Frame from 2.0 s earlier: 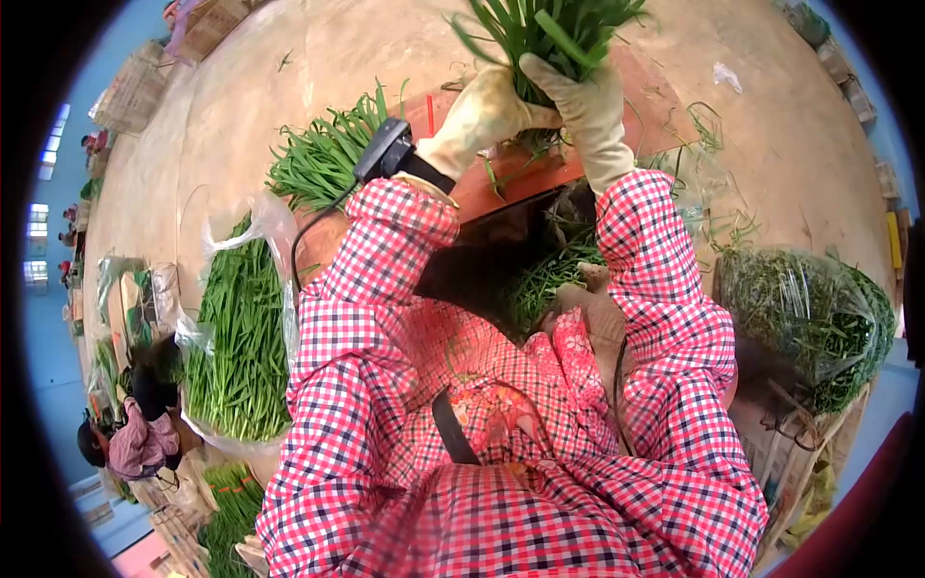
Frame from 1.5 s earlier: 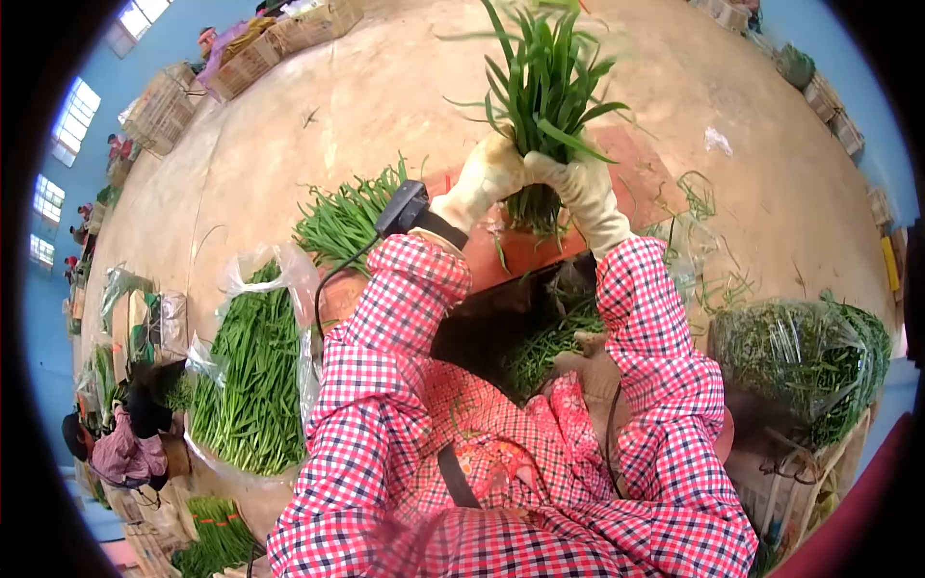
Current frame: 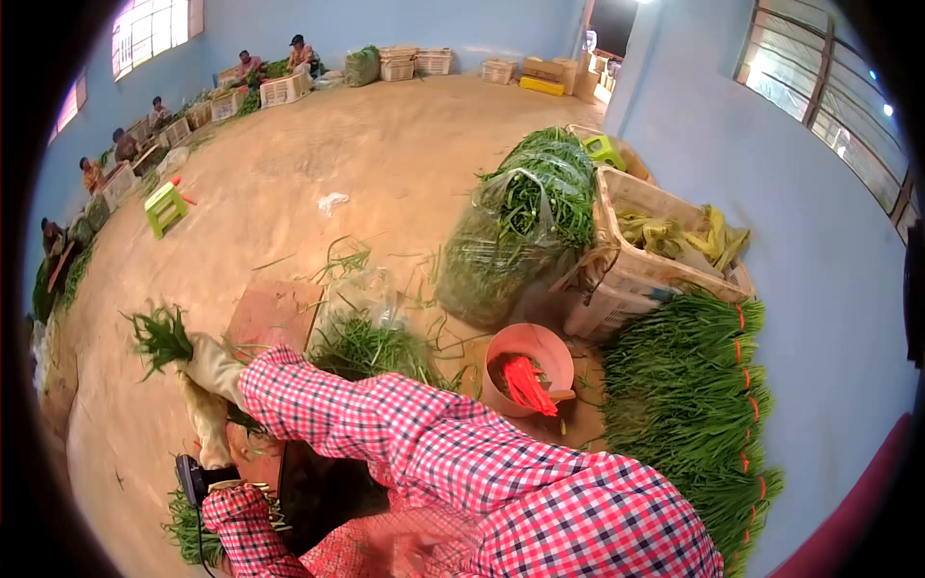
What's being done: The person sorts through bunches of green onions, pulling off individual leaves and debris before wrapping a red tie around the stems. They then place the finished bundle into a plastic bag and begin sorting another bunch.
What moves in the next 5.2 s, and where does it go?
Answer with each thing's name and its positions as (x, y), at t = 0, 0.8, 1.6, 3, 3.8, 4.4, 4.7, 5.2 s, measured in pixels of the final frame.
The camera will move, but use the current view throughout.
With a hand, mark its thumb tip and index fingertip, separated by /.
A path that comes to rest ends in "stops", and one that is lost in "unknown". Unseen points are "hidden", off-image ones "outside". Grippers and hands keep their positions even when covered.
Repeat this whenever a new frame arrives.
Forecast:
bunch of green onions: (188, 358) (179, 449) (193, 480) (207, 493) (202, 509) (206, 510) (201, 508) (197, 492)
left hand: (218, 377)/(213, 371) (105, 414)/(114, 410) (103, 461)/(111, 455) (117, 481)/(118, 470) (105, 496)/(110, 490) (105, 490)/(111, 485) (110, 507)/(120, 512) (113, 492)/(132, 509)
right hand: (176, 360)/(170, 353) (295, 435)/(287, 414) (269, 456)/(258, 447) (273, 472)/(256, 461) (371, 481)/(342, 470) (297, 476)/(294, 470) (358, 457)/(343, 441) (310, 447)/(303, 441)

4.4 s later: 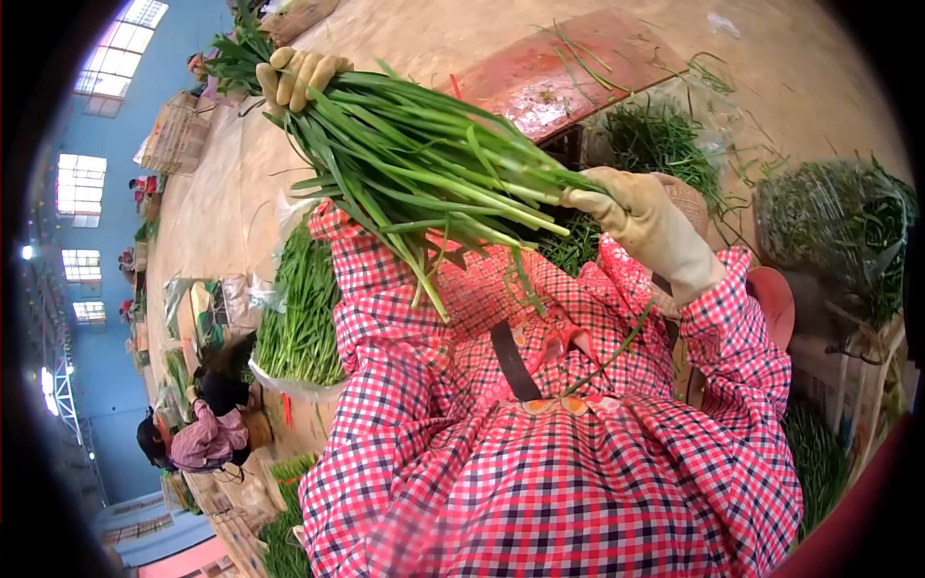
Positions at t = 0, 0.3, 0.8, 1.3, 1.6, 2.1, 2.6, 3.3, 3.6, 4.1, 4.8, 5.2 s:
bunch of green onions: (405, 144) (392, 136) (402, 118) (414, 105) (419, 107) (422, 97) (426, 106) (435, 106) (440, 104) (444, 112) (424, 103) (436, 114)
left hand: (258, 70)/(269, 63) (251, 92)/(261, 100) (275, 77)/(289, 101) (285, 87)/(302, 104) (287, 94)/(305, 104) (300, 76)/(316, 77) (298, 73)/(314, 64) (316, 60)/(331, 56) (332, 54)/(343, 65) (330, 59)/(346, 52) (326, 66)/(342, 57) (322, 76)/(338, 62)
right hand: (577, 203)/(568, 188) (635, 242)/(633, 211) (618, 189)/(613, 174) (520, 171)/(505, 186) (604, 195)/(595, 204) (622, 141)/(603, 144) (562, 101)/(553, 93) (561, 109)/(545, 99) (565, 113)/(546, 100) (550, 134)/(538, 120) (514, 176)/(478, 150) (605, 225)/(575, 194)

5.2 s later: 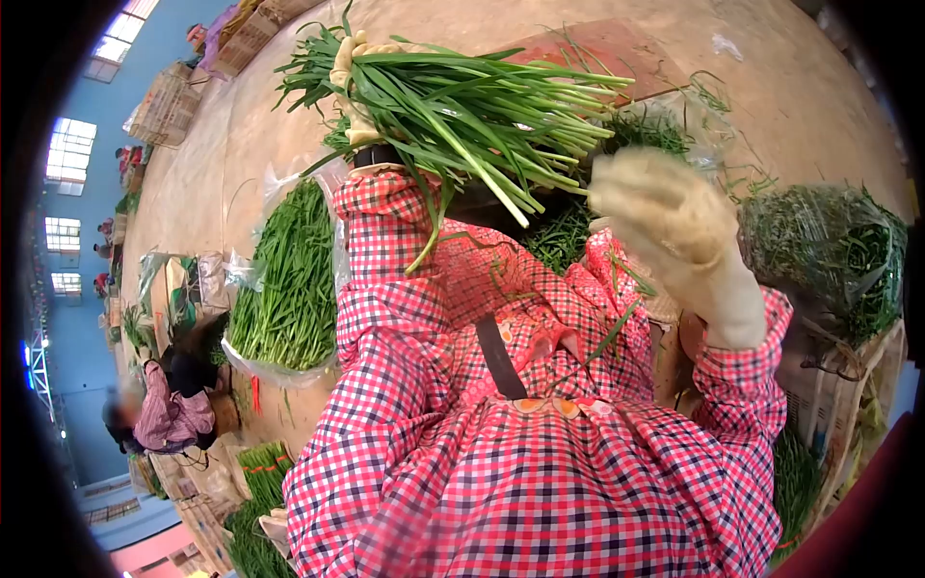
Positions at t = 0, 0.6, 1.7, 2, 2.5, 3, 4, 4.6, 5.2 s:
bunch of green onions: (451, 107) (464, 91) (445, 67) (457, 69) (454, 65) (460, 66) (466, 88) (469, 76) (483, 93)
left hand: (343, 53)/(362, 40) (387, 55)/(388, 40) (358, 58)/(372, 59) (378, 68)/(384, 61) (354, 64)/(371, 52) (357, 54)/(375, 47) (353, 56)/(373, 45) (366, 66)/(382, 63) (367, 54)/(378, 70)
right hand: (623, 233)/(601, 202) (625, 133)/(624, 119) (592, 101)/(624, 80) (586, 107)/(586, 104) (593, 121)/(600, 95) (670, 149)/(660, 128) (611, 117)/(615, 93) (615, 130)/(601, 117) (595, 136)/(587, 116)

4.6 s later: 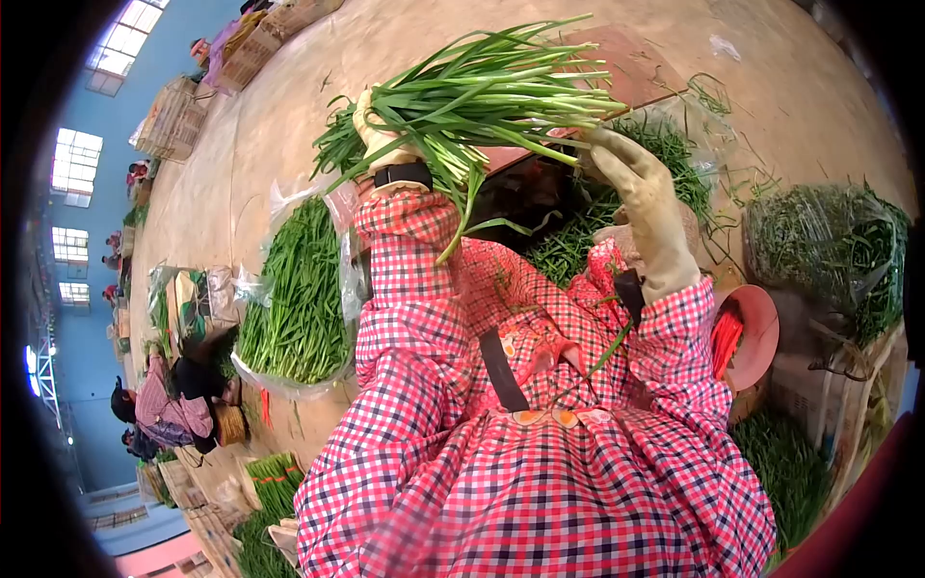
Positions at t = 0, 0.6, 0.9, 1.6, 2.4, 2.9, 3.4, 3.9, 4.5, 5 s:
bunch of green onions: (465, 95) (475, 118) (469, 124) (461, 130) (437, 177) (426, 181) (426, 184) (401, 227) (405, 257) (404, 241)
left hand: (365, 89)/(380, 85) (364, 78)/(376, 94) (365, 76)/(374, 86) (344, 83)/(353, 89) (298, 113)/(304, 121) (291, 129)/(299, 136) (282, 152)/(292, 160) (272, 172)/(283, 180) (261, 226)/(273, 235) (271, 210)/(280, 216)
right hand: (603, 150)/(591, 136) (581, 159)/(575, 137) (581, 171)/(585, 146) (569, 201)/(583, 160) (544, 256)/(548, 217) (556, 249)/(560, 205) (541, 256)/(558, 225) (603, 274)/(603, 261) (601, 300)/(597, 279) (650, 247)/(639, 219)

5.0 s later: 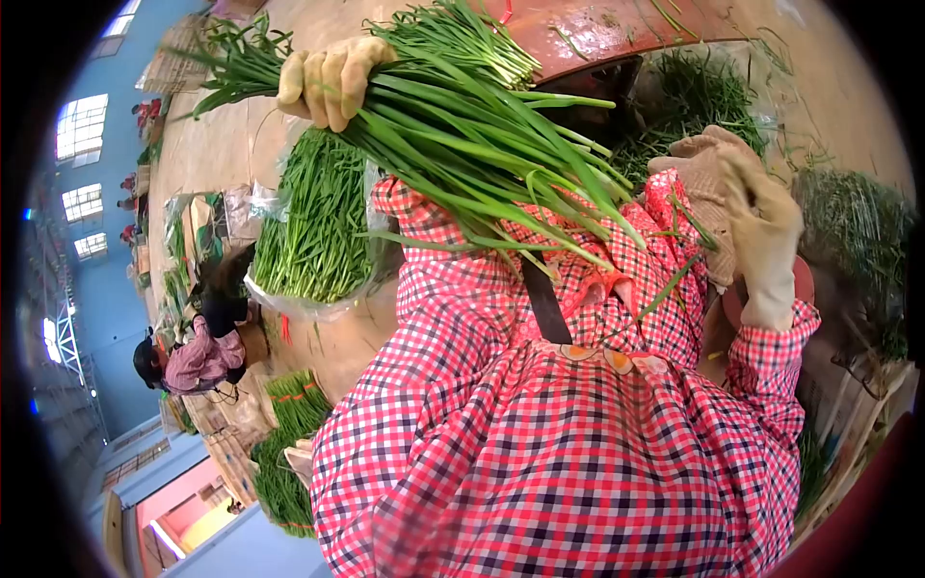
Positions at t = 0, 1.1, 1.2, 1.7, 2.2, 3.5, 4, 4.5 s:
bunch of green onions: (441, 133) (465, 156) (467, 146) (496, 111) (506, 96) outside outside outside
left hand: (273, 102)/(281, 106) (316, 76)/(327, 47) (320, 72)/(332, 43) (340, 50)/(359, 13) (355, 32)/outside (808, 74)/(839, 94) outside outside
right hand: (725, 184)/(719, 150) (523, 255)/(524, 171) (508, 251)/(516, 163) (543, 198)/(535, 178) (540, 204)/(535, 181) unknown

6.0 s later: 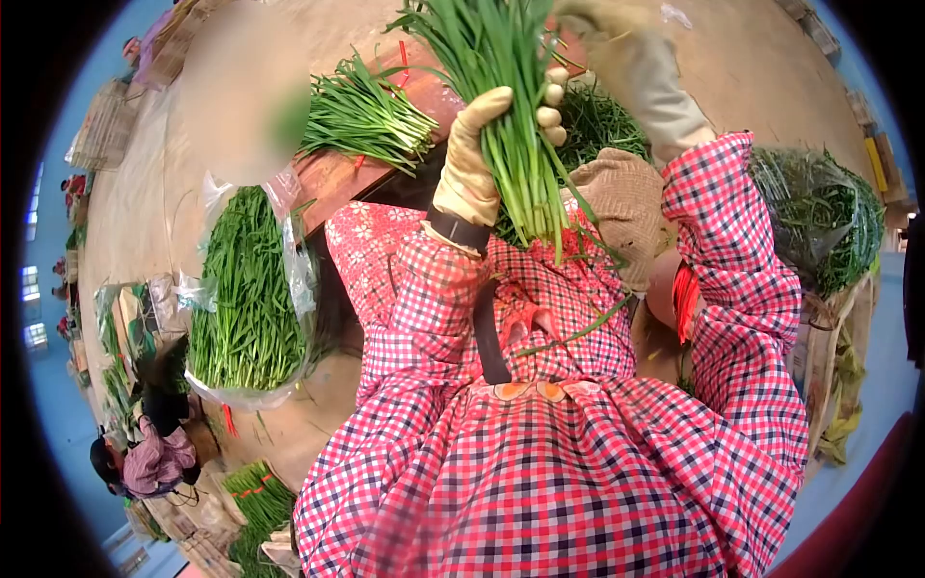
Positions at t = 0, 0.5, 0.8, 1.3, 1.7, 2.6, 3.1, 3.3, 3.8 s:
bunch of green onions: (506, 94) (474, 88) (464, 88) (453, 93) (460, 96) (436, 91) (438, 103) (414, 99) (403, 92)
left hand: (498, 83)/(552, 77) (470, 71)/(512, 51) (461, 71)/(499, 49) (445, 75)/(487, 43) (450, 83)/(491, 59) (434, 91)/(462, 59) (439, 100)/(467, 73) (411, 95)/(438, 57) (386, 80)/(417, 44)
right hand: (572, 32)/(569, 23) (558, 170)/(545, 145) (560, 264)/(550, 246) (560, 154)/(559, 98) (529, 122)/(515, 78) (520, 113)/(503, 73) (530, 93)/(516, 59) (582, 112)/(575, 77) (596, 136)/(577, 98)

